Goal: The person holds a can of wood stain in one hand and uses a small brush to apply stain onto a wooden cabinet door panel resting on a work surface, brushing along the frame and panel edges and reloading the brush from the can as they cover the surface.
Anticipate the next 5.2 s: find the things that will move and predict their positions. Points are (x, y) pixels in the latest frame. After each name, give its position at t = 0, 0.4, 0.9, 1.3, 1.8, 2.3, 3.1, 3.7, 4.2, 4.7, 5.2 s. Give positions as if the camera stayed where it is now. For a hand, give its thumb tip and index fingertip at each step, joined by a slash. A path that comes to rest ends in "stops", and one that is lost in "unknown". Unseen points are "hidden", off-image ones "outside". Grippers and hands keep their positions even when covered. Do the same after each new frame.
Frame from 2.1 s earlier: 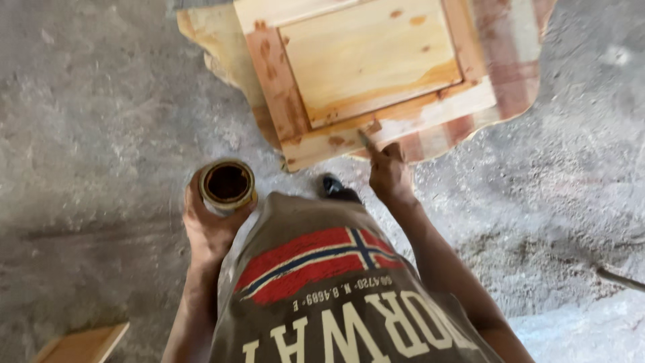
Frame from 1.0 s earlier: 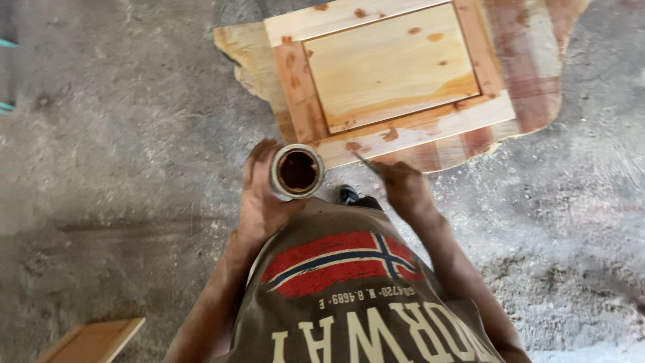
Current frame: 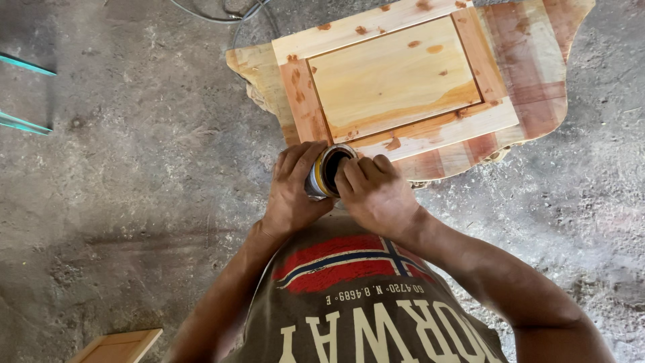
small flat knife-like applicator brush: (375, 172) (388, 172) (441, 167) (444, 162) (438, 163) (440, 159) (439, 166) (437, 160) (426, 150) (419, 147) (461, 146)
left hand: (332, 194)/(323, 143) (335, 188)/(319, 144) (343, 188)/(320, 141) (349, 185)/(324, 142) stops
right hand: (346, 183)/(347, 170) (422, 176)/(418, 177) (459, 182)/(451, 170) (460, 176)/(451, 162) (451, 175)/(442, 163) (443, 170)/(436, 163) (446, 169)/(437, 164) (438, 167)/(430, 159) (434, 155)/(428, 146) (433, 151)/(424, 143) (472, 158)/(466, 148)

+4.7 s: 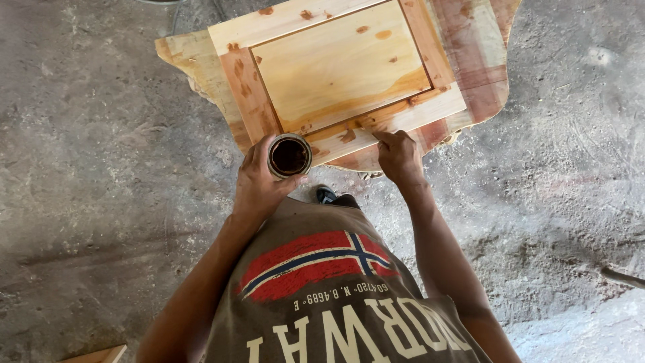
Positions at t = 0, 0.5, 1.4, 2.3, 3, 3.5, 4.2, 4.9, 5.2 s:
small open tin can with yellow label: (289, 156) (289, 156) (288, 156) (312, 57) (319, 57) stops
small flat knife-like applicator brush: (373, 133) (413, 129) (419, 136) (409, 153) (436, 129) (427, 114) (442, 110) (427, 118) (421, 120)
left hand: (303, 177)/(274, 135) (304, 176)/(275, 134) (302, 177)/(275, 135) (319, 85)/(299, 29) (334, 54)/(310, 40) stops
right hand: (387, 136)/(378, 129) (424, 141)/(418, 131) (422, 139)/(415, 133) (419, 161)/(415, 153) (448, 141)/(445, 130) (442, 125)/(431, 110) (452, 117)/(445, 108) (434, 124)/(426, 112) (432, 122)/(421, 117)

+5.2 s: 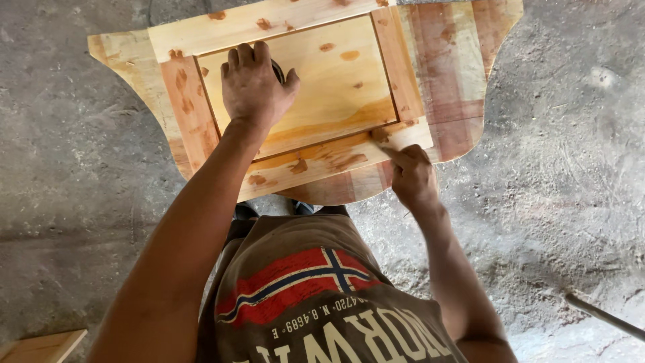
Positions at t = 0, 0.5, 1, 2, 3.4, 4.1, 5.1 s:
small flat knife-like applicator brush: (386, 150) (400, 129) (413, 128) (396, 148) (420, 146) stops
right hand: (398, 154)/(386, 146) (420, 132)/(406, 129) (427, 129)/(417, 124) (401, 152)/(395, 142) (427, 162)/(421, 151) (427, 164)/(418, 158) (433, 160)/(431, 150)

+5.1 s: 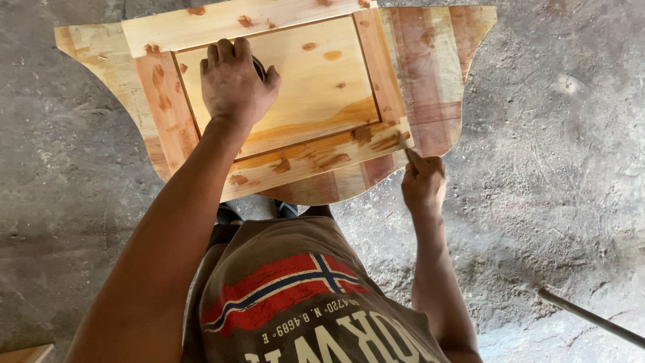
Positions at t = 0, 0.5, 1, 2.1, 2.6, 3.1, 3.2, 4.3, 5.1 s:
small open tin can with yellow label: (257, 71) (257, 71) (256, 70) (255, 70) (255, 69) (208, 117) (170, 150) (174, 310) (169, 316)
small flat knife-like applicator brush: (407, 148) (413, 149) (381, 156) (346, 152) (340, 157) (362, 151) (342, 160) (317, 175) (257, 148)
left hand: (268, 70)/(239, 54) (269, 71)/(240, 57) (270, 70)/(238, 56) (266, 69)/(237, 55) (267, 68)/(238, 54) (212, 142)/(187, 88) (176, 170)/(133, 124) (193, 304)/(143, 303) (186, 311)/(134, 314)
right hand: (415, 161)/(413, 152) (409, 158)/(405, 146) (399, 165)/(391, 156) (356, 161)/(348, 146) (358, 167)/(346, 152) (370, 171)/(362, 155) (354, 179)/(343, 163) (328, 178)/(320, 167) (269, 158)/(247, 143)

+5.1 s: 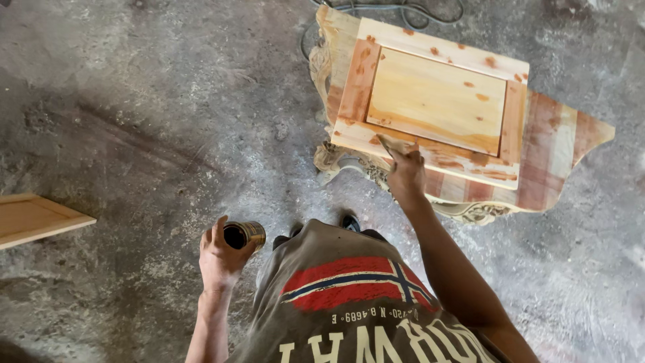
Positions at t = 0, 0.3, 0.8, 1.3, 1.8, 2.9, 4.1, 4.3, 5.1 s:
small open tin can with yellow label: (244, 236) (252, 232) (288, 228) (403, 205) (406, 197) (416, 196) stops
small flat knife-like applicator brush: (388, 147) (379, 182) (444, 192) (483, 167) (397, 150) (469, 148) (467, 133) (464, 139) (492, 152)
left hand: (257, 240)/(223, 216) (262, 240)/(236, 212) (302, 236)/(268, 211) (413, 221)/(385, 192) (417, 214)/(393, 179) (424, 213)/(406, 175) stops
right hand: (392, 159)/(383, 140) (387, 190)/(382, 180) (451, 197)/(449, 190) (488, 173)/(483, 166) (416, 152)/(404, 150) (487, 155)/(477, 147) (481, 145)/(475, 135) (482, 149)/(471, 139) (501, 158)/(492, 149)

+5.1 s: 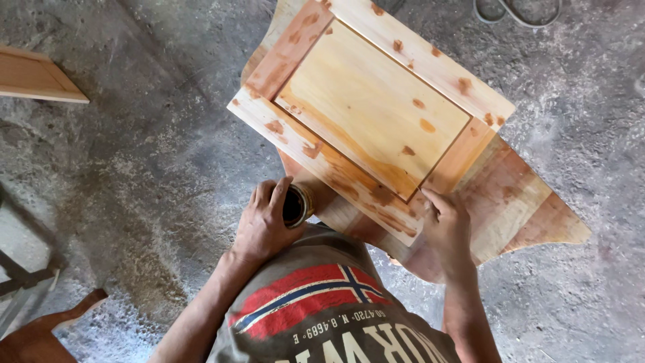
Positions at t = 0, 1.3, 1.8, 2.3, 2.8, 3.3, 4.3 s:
small open tin can with yellow label: (297, 205) (128, 160) (84, 70) outside outside outside outside
small flat knife-like applicator brush: (423, 192) (290, 163) (276, 71) (293, 100) (258, 165) (252, 170) (253, 102)
left hand: (302, 223)/(289, 177) (142, 173)/(112, 135) (104, 85)/(64, 37) (140, 10)/outside outside outside (244, 5)/(294, 0)
right hand: (430, 202)/(424, 188) (290, 178)/(294, 168) (279, 83)/(284, 76) (290, 114)/(295, 113) (244, 162)/(247, 170) (234, 168)/(240, 166) (227, 97)/(247, 101)

